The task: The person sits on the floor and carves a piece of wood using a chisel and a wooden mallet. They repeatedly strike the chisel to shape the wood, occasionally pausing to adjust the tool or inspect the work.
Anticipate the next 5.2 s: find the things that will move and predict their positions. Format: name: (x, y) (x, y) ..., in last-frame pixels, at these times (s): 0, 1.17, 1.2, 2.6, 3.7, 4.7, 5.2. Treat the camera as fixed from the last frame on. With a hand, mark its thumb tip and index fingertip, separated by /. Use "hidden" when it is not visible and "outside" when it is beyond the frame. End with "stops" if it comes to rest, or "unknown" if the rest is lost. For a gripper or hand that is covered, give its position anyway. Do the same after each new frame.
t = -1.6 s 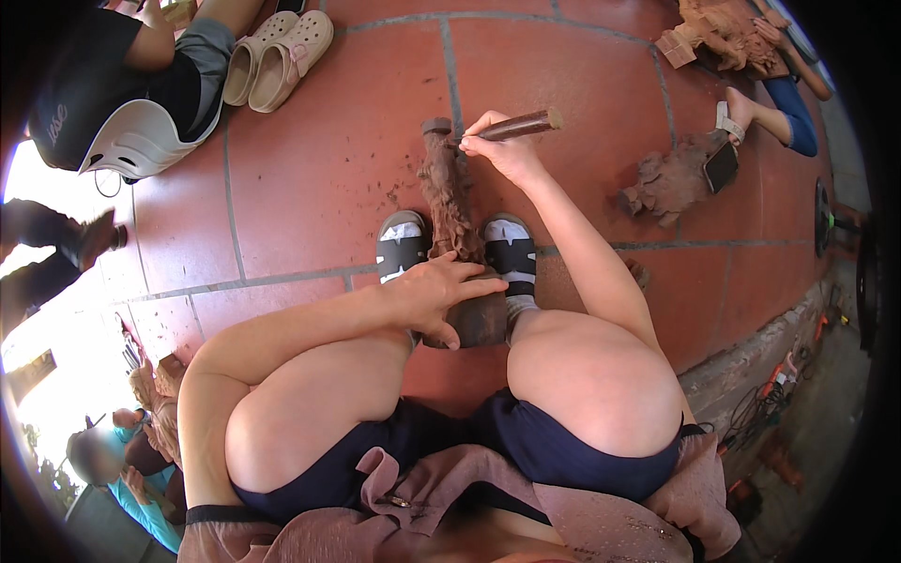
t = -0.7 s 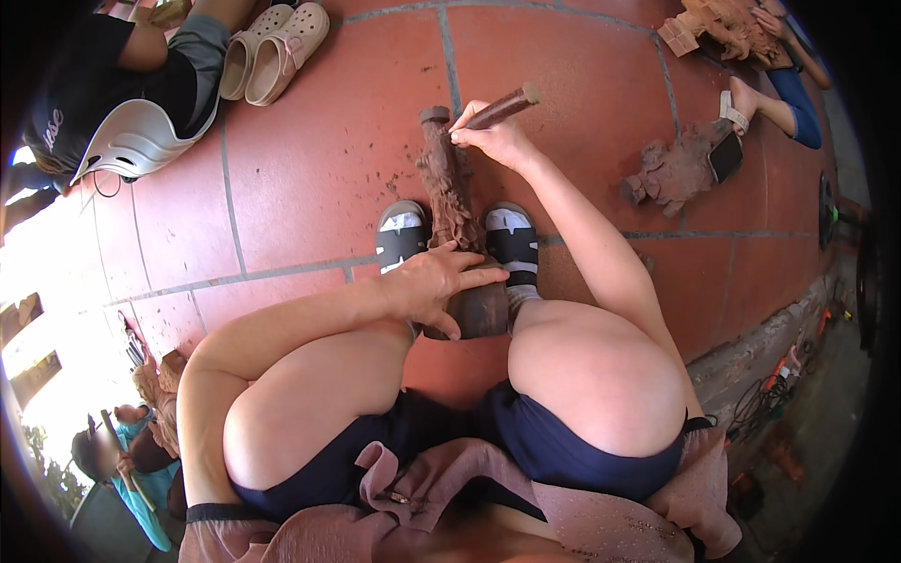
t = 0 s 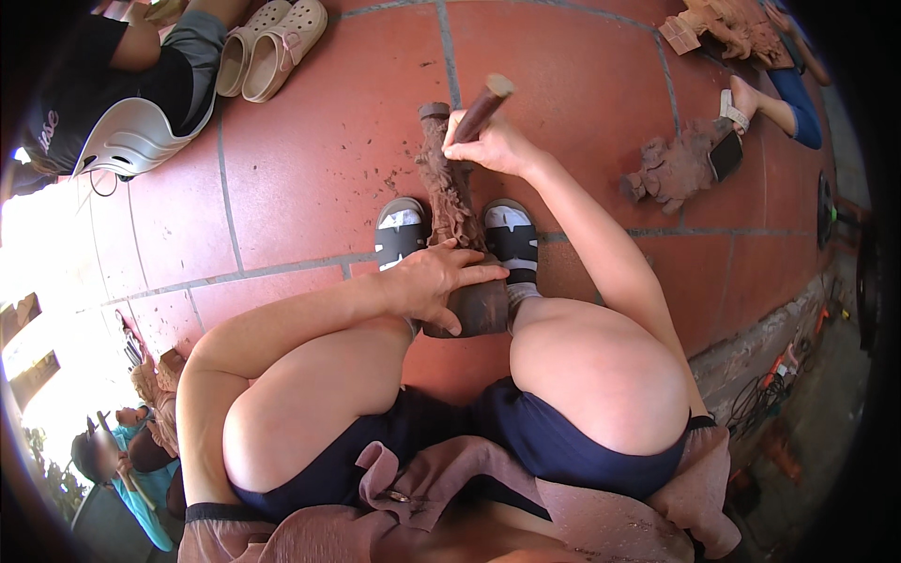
wood-handled chisel: (476, 115) (491, 97) (494, 98) (465, 89) (466, 83) (475, 190) (471, 173)
left hand: (449, 325)/(503, 270) (494, 112)/(510, 79) (494, 112)/(510, 79) (476, 104)/(480, 64) (480, 99)/(481, 60) (473, 193)/(497, 170) (480, 188)/(496, 171)
right hand: (449, 149)/(454, 144) (447, 132)/(447, 117) (448, 134)/(448, 119) (442, 129)/(439, 117) (444, 122)/(447, 108) (442, 187)/(442, 171) (440, 186)/(443, 165)

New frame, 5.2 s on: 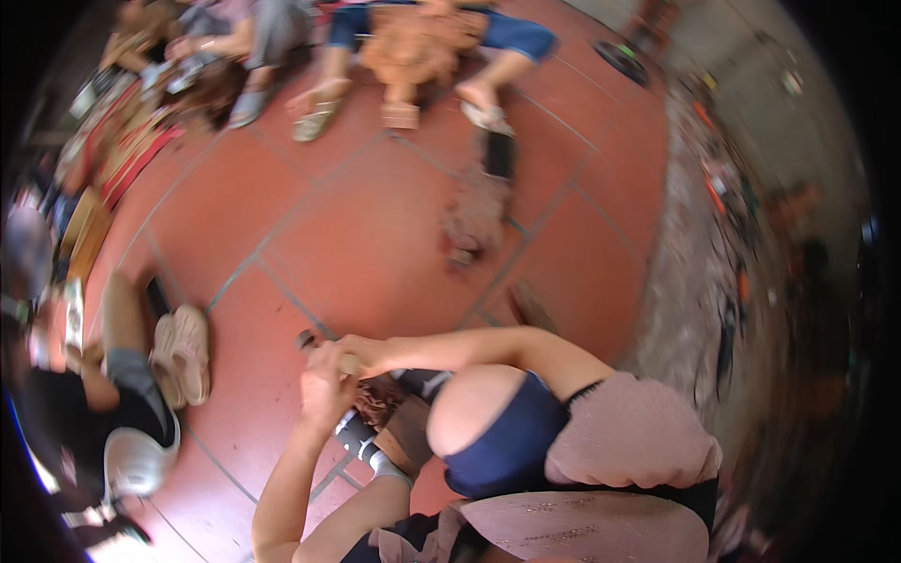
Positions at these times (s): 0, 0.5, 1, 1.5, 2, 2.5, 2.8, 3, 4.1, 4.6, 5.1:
wood-handled chisel: (346, 365) (329, 361) (255, 286) (214, 356) (265, 316) (294, 327) (294, 316) (300, 321) (234, 374) (256, 368) (272, 355)
long flat wooden mallet: (532, 308) (532, 308) (532, 308) (532, 308) (532, 308) (532, 308) (532, 308) (532, 308) (536, 306) (517, 315) (386, 315)
left hand: (354, 371)/(350, 355) (337, 378)/(337, 362) (259, 277)/(241, 253) (227, 325)/(204, 341) (261, 312)/(258, 299) (302, 328)/(287, 318) (303, 320)/(287, 314) (309, 324)/(287, 300) (221, 367)/(227, 370) (257, 367)/(247, 362) (283, 359)/(272, 351)
right hand: (342, 384)/(333, 371) (394, 324)/(381, 308) (388, 334)/(378, 328) (296, 392)/(293, 362) (288, 342)/(290, 331) (322, 357)/(317, 350) (319, 351)/(310, 344) (326, 355)/(314, 345) (536, 321)/(553, 309) (530, 330)/(536, 328) (404, 326)/(398, 318)

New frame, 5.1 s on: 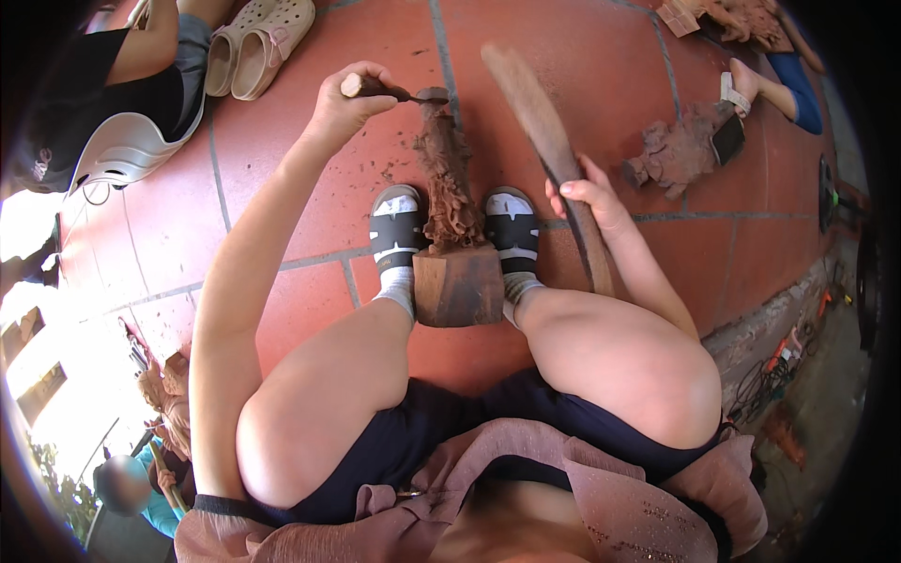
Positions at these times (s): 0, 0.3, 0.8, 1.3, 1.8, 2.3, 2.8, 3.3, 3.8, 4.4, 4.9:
wood-handled chisel: (383, 90) (388, 97) (390, 83) (384, 78) (384, 78) (381, 87) (381, 88) (364, 76) (399, 88) (408, 77) (415, 77)
long flat wooden mallet: (559, 158) (527, 82) (308, 61) (246, 112) (138, 182) (184, 124) (171, 126) (307, 34) (572, 37) (582, 46) (554, 75)
left hand: (392, 103)/(387, 87) (401, 108)/(399, 92) (403, 98)/(403, 79) (398, 91)/(392, 72) (395, 93)/(389, 72) (393, 97)/(384, 76) (392, 99)/(381, 79) (378, 86)/(369, 67) (411, 100)/(410, 80) (417, 96)/(420, 73) (424, 93)/(430, 67)
right hand: (564, 184)/(554, 167) (547, 144)/(536, 107) (529, 60)/outside (519, 56)/outside (498, 38)/outside (492, 32)/outside (488, 36)/outside (523, 66)/outside (532, 87)/(527, 19) (540, 97)/(540, 37) (547, 107)/(532, 50)

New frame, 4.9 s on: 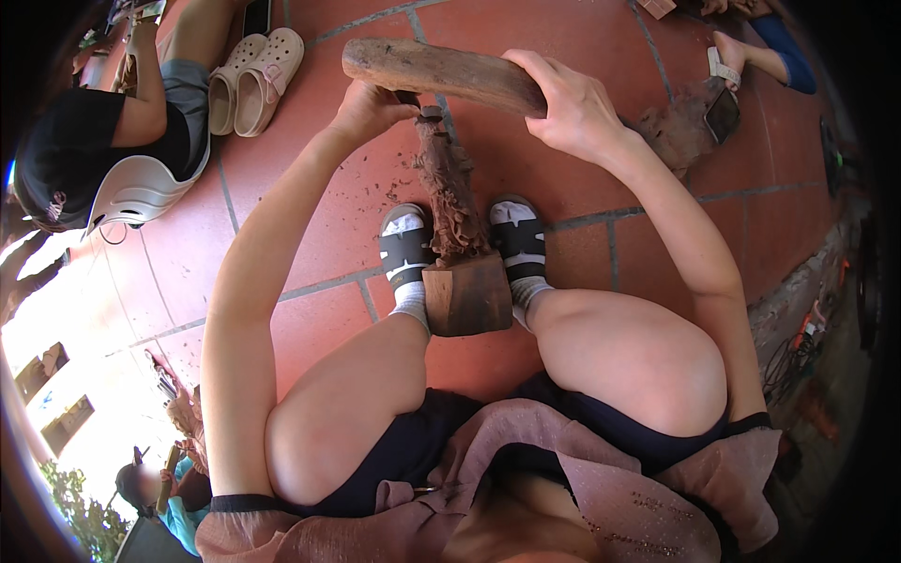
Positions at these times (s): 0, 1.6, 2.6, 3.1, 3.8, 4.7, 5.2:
wood-handled chisel: (405, 97) hidden (395, 97) (429, 231) (438, 276) (447, 266) (456, 224)
long flat wooden mallet: (493, 84) (468, 75) (495, 98) (543, 170) (543, 179) (556, 177) (556, 177)
dark carved wooden statue with block base: (456, 225) (456, 225) (456, 225) (456, 225) (458, 224) (464, 222) (478, 216)
left hand: (417, 111)/(419, 86) (441, 112)/(444, 94) (411, 122)/(408, 99) (440, 257)/(437, 226) (441, 311)/(453, 256) (450, 306)/(460, 268) (461, 250)/(459, 219)
right hand: (534, 111)/(510, 56) (551, 113)/(514, 37) (560, 138)/(529, 72) (548, 198)/(554, 153) (540, 201)/(545, 153) (444, 210)/(469, 161) (467, 198)/(472, 168)

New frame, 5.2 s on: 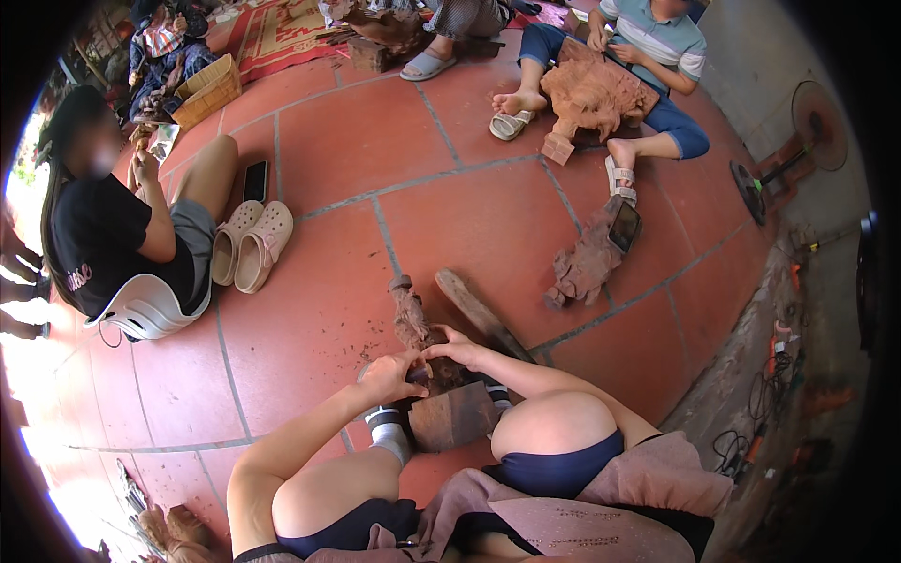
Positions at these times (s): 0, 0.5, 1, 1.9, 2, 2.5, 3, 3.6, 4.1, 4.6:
wood-handled chisel: (418, 373) (416, 360) (400, 359) (395, 350) (380, 318) (339, 269) (361, 275) (369, 260) (376, 258) (360, 260)
long flat wooden mallet: (486, 322) (486, 322) (486, 322) (486, 322) (486, 322) (495, 322) (482, 262) (442, 268) (432, 252) (430, 263)
left hand: (424, 392)/(420, 369) (428, 389)/(421, 361) (417, 384)/(406, 364) (409, 369)/(404, 347) (393, 330)/(390, 316) (335, 263)/(326, 250) (371, 282)/(363, 264) (379, 272)/(376, 252) (385, 270)/(384, 252) (371, 269)/(365, 251)
right hand: (425, 353)/(428, 330) (427, 350)/(425, 343) (414, 350)/(409, 348) (459, 334)/(463, 314) (487, 327)/(497, 299) (506, 350)/(513, 320) (492, 296)/(493, 279) (480, 281)/(462, 221) (480, 258)/(445, 213) (483, 269)/(449, 223)

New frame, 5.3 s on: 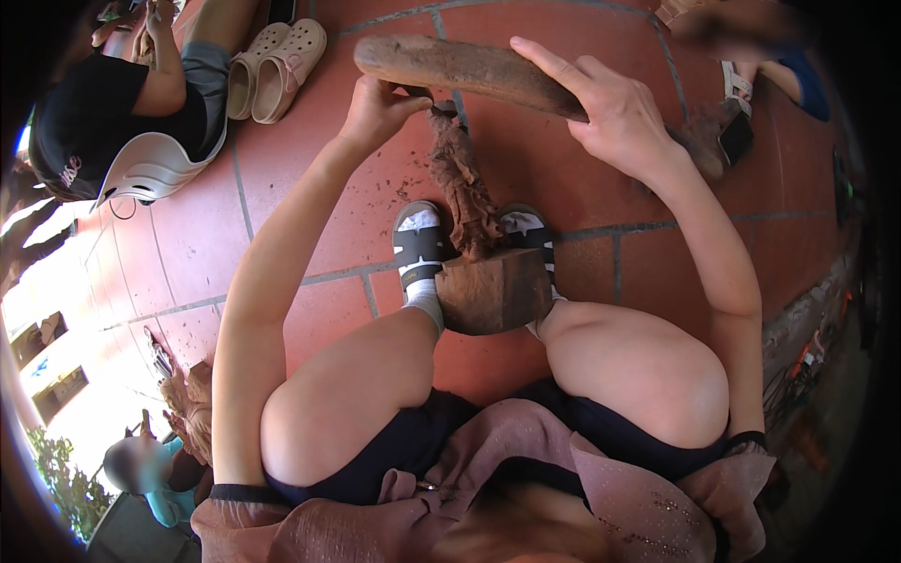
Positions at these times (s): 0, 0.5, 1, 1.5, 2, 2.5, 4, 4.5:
wood-handled chisel: (417, 91) (416, 72) (411, 72) (417, 72) (391, 81) (415, 87) (385, 97) (393, 95)
long flat wooden mallet: (514, 80) (512, 41) (499, 53) (491, 45) (507, 80) (495, 81) (376, 82) (455, 53)
left hand: (428, 100)/(424, 78) (428, 90)/(426, 66) (422, 89)/(420, 62) (428, 93)/(426, 67) (404, 88)/(397, 61) (426, 95)/(423, 71) (387, 101)/(379, 82) (408, 105)/(399, 85)
right hand: (580, 115)/(526, 43) (561, 90)/outside (570, 89)/(501, 9) (567, 91)/(506, 5) (574, 120)/(530, 44) (568, 141)/(546, 63) (556, 162)/(557, 109) (534, 120)/(536, 51)

